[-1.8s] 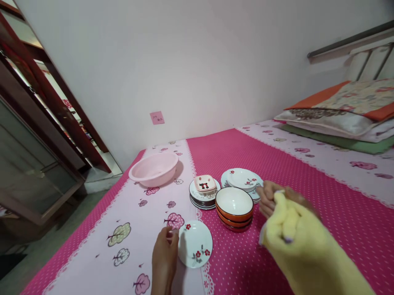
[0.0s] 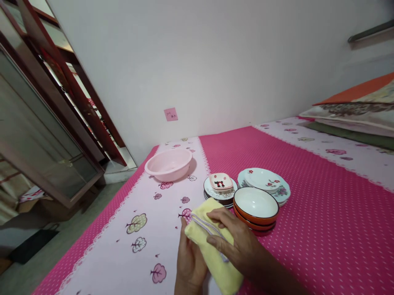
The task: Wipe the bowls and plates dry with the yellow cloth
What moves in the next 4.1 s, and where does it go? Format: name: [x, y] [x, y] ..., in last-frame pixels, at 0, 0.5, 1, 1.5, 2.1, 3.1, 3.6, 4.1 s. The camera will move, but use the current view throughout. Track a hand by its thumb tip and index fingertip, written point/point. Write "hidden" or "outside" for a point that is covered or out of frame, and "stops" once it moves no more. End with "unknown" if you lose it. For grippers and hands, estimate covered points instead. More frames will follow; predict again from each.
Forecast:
yellow cloth: [212, 246] [227, 237] [246, 236] [219, 238] [217, 232] [210, 222] [242, 217] [247, 216]
left hand: [187, 216]/[205, 213] [203, 233]/[212, 223] [206, 227]/[215, 222] [211, 230]/[216, 226] [221, 232]/[218, 221] [195, 217]/[205, 203] [196, 225]/[190, 227] [198, 223]/[195, 224]
right hand: [209, 238]/[205, 220] [235, 206]/[230, 204] [259, 206]/[250, 198] [223, 244]/[217, 236] [221, 239]/[218, 240] [218, 240]/[206, 213] [256, 207]/[250, 203] [246, 202]/[251, 204]

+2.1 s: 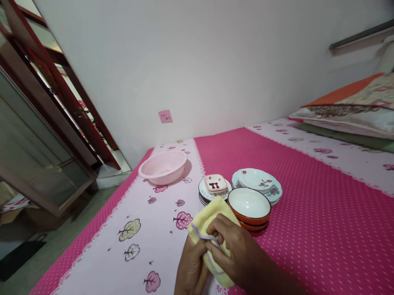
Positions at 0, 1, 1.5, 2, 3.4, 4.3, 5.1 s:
yellow cloth: [211, 235] [204, 226] [235, 219] [239, 218] [206, 232] [207, 233] [209, 249]
small white plate with red flowers: [204, 244] [204, 244] [204, 244] [202, 242] hidden [212, 233] [209, 227]
left hand: [215, 236]/[212, 225] [188, 222]/[198, 207] [190, 229]/[185, 231] [193, 227]/[189, 228] unknown
right hand: [215, 243]/[211, 244] [212, 244]/[199, 216] [248, 208]/[242, 204] [238, 204]/[243, 205] [211, 248]/[189, 234] [202, 244]/[192, 235] [184, 271]/[186, 262]

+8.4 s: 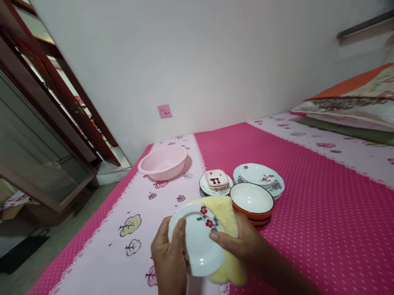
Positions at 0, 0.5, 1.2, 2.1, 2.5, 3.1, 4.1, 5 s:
yellow cloth: [227, 234] [236, 243] [221, 247] [221, 249] [213, 222] [199, 236] [201, 248] [205, 253]
small white plate with red flowers: [197, 240] [204, 236] [192, 229] [191, 230] [189, 217] hidden [197, 220] [206, 230]
left hand: [186, 217]/[184, 217] [194, 216]/[189, 212] [175, 217]/[170, 218] [174, 216]/[173, 216] [177, 212]/[194, 211] unknown
right hand: [208, 235]/[200, 216] [219, 235]/[207, 215] [208, 235]/[198, 220] [205, 238]/[197, 222] [220, 227]/[209, 204] [190, 274]/[181, 264] [191, 267]/[179, 257] [187, 272]/[183, 265]

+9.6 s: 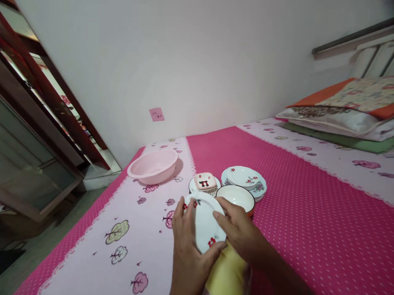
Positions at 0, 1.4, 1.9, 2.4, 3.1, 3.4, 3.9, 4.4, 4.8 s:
yellow cloth: [228, 273] [226, 250] stops
small white plate with red flowers: [205, 223] [263, 177] [249, 177] [247, 177] [242, 175] stops
left hand: [217, 232]/[192, 201] [213, 227]/[210, 224] stops
right hand: [212, 212]/[203, 200] [265, 179]/[266, 177] [256, 179]/[253, 179] [260, 181]/[258, 182] [256, 180]/[255, 179] [250, 182]/[251, 177] [247, 183]/[249, 177] [245, 184]/[247, 181] [249, 187]/[243, 179]

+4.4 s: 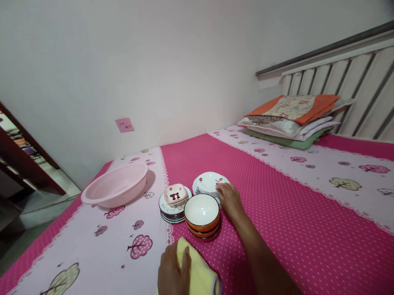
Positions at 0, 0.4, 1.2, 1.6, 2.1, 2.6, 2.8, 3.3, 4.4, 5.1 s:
yellow cloth: [198, 270] [198, 270] [198, 270] [198, 270] [198, 269] [199, 271] [198, 275] [194, 289] outside outside
left hand: [185, 248]/[182, 242] [185, 248]/[182, 243] [185, 248]/[183, 242] [184, 248]/[182, 242] [184, 248]/[182, 242] [183, 246]/[181, 246] [180, 246]/[180, 247] [180, 243]/[181, 255] outside outside
right hand: [214, 191]/[215, 189] [218, 194]/[213, 187] [217, 191]/[219, 185] [216, 191]/[216, 188] [214, 190]/[215, 189] [221, 183]/[221, 184] [227, 191]/[227, 191] [235, 227]/[234, 225] outside outside

